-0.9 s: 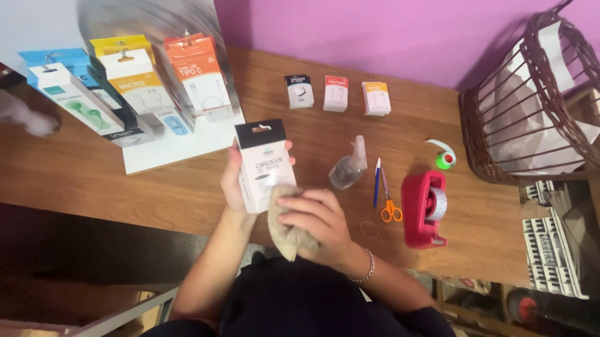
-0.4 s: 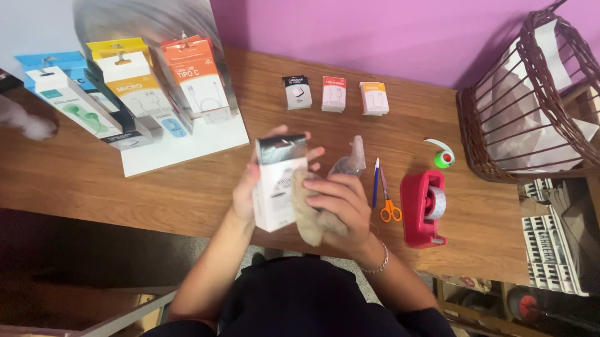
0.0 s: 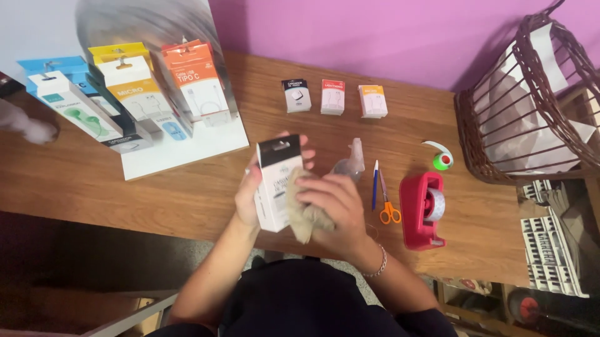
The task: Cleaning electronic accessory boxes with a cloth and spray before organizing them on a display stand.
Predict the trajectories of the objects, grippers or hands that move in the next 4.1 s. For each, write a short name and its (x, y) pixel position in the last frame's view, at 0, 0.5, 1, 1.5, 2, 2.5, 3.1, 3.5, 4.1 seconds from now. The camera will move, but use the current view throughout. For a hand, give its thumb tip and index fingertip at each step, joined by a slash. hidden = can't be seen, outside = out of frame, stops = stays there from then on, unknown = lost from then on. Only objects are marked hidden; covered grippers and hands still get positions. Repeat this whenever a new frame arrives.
black and white wall charger box: (279, 183) (278, 172) (303, 158) (291, 157) (298, 174) (281, 154) (280, 128) (298, 89) (303, 91)
beige cleaning cloth: (306, 208) (314, 215) (337, 171) (326, 174) (336, 178) (296, 192) (322, 224) (332, 232) (340, 229)
left hand: (254, 166)/(285, 131) (257, 147)/(254, 128) (296, 155)/(290, 137) (281, 157)/(270, 141) (307, 180)/(299, 152) (290, 159)/(275, 138) (284, 122)/(256, 110) (296, 83)/(289, 89) (311, 109)/(297, 76)
right hand: (293, 212)/(298, 197) (300, 225)/(311, 204) (324, 166)/(338, 155) (314, 170)/(327, 160) (318, 177)/(336, 164) (286, 205)/(286, 191) (327, 231)/(315, 213) (331, 234)/(325, 220) (335, 230)/(332, 217)

